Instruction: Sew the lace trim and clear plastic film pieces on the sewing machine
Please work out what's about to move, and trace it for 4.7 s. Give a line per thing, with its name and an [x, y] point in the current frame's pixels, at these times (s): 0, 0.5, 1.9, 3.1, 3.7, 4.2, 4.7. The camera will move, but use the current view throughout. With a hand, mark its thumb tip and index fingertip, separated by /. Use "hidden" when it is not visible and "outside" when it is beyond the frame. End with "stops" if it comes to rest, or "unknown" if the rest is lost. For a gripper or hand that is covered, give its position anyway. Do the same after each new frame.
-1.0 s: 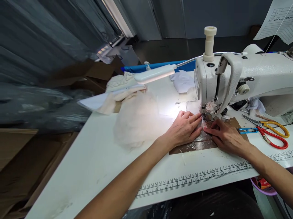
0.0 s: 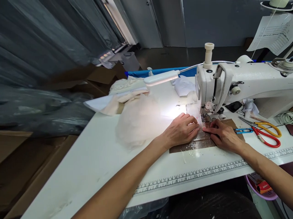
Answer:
sheer pale mesh piece: [200, 124] [201, 125] [199, 118] [196, 109] [193, 103] [191, 102] [189, 100]
white cloth piece: [184, 86] [184, 86] [184, 86] [184, 86] [184, 86] [186, 81] [190, 74]
left hand: [199, 128]/[198, 127] [199, 137]/[202, 136] [198, 136]/[202, 128] [201, 132]/[200, 119] [196, 112]/[195, 111] unknown
right hand: [210, 133]/[202, 130] [211, 132]/[202, 129] [210, 130]/[203, 126] [216, 122]/[213, 122] [215, 128]/[209, 126] stops

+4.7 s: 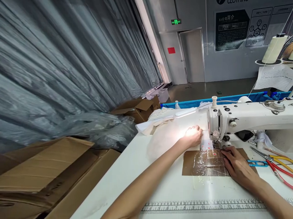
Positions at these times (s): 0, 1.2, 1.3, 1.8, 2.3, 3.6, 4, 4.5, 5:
sheer pale mesh piece: hidden [183, 150] [200, 160] [201, 164] [210, 162] [205, 158] [212, 159] [210, 158] [205, 154]
left hand: [200, 136]/[200, 136] [184, 154]/[188, 153] [200, 170]/[204, 169] [187, 161]/[192, 158] [194, 163]/[201, 157] [185, 145]/[183, 147] [201, 154]/[207, 152] [212, 157]/[207, 148] [203, 128]/[206, 130]
right hand: [226, 157]/[219, 153] [225, 157]/[219, 152] [225, 157]/[219, 152] [215, 183]/[212, 176] [228, 157]/[224, 158] [224, 160]/[217, 155] [222, 158]/[219, 163] [217, 154]/[214, 154] [219, 150]/[217, 153]

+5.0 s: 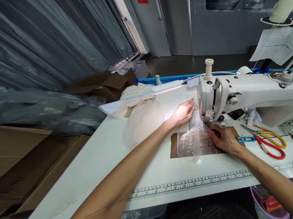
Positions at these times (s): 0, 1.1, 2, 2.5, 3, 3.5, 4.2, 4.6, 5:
sheer pale mesh piece: [195, 135] [199, 138] [203, 138] [203, 139] [202, 138] [203, 139] stops
left hand: [193, 108]/[196, 110] [201, 140]/[202, 140] [203, 140]/[204, 140] [202, 140]/[204, 142] [200, 142]/[201, 143] [201, 143]/[202, 146] [203, 145]/[202, 146] stops
right hand: [210, 131]/[208, 133] [215, 131]/[210, 129] [210, 139]/[202, 135] [210, 139]/[202, 135] [209, 139]/[202, 135] [210, 140]/[202, 136] [210, 140]/[201, 136] [212, 142]/[202, 139] [213, 143]/[202, 139]

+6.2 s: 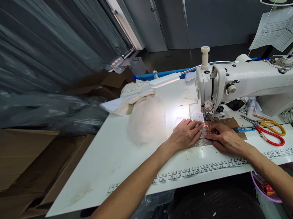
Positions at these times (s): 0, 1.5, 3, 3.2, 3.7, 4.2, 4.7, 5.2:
sheer pale mesh piece: [201, 132] [201, 124] [204, 124] [203, 123] [201, 120] [201, 117] [199, 112] [198, 109]
left hand: [201, 131]/[203, 127] [203, 124]/[203, 118] [204, 135]/[203, 133] [204, 136]/[203, 134] [201, 135]/[203, 131] [201, 132]/[204, 126] [202, 131]/[202, 122] [202, 129]/[203, 119]
right hand: [213, 138]/[203, 137] [211, 131]/[203, 128] [212, 129]/[204, 128] [211, 130]/[204, 129] [211, 129]/[203, 125] [210, 128]/[203, 126] [211, 124]/[206, 123] [215, 117]/[214, 119]

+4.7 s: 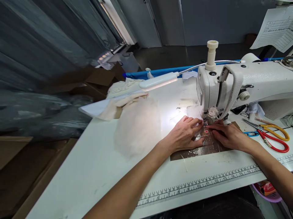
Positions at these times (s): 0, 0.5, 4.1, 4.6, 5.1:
sheer pale mesh piece: hidden hidden [139, 140] [178, 150] [188, 149]
left hand: [204, 138]/[203, 128] [203, 136]/[203, 123] [134, 137]/[139, 141] [169, 144]/[173, 147] [181, 147]/[185, 147]
right hand: [213, 130]/[207, 128] [218, 123]/[216, 125] unknown

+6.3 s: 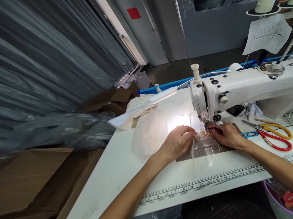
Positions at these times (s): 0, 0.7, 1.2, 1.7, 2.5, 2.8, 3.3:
sheer pale mesh piece: [201, 143] [204, 146] [195, 143] [194, 137] [201, 138] [204, 141] [204, 140]
left hand: [192, 135]/[196, 134] [203, 136]/[204, 139] [198, 130]/[197, 136] [199, 124]/[199, 119] [200, 142]/[202, 143] [200, 140]/[203, 141] [203, 143]/[205, 142]
right hand: [212, 130]/[210, 129] [206, 142]/[205, 137] [207, 144]/[209, 151] [208, 135]/[203, 134] [213, 132]/[205, 132] [216, 143]/[207, 145] [214, 142]/[203, 141]

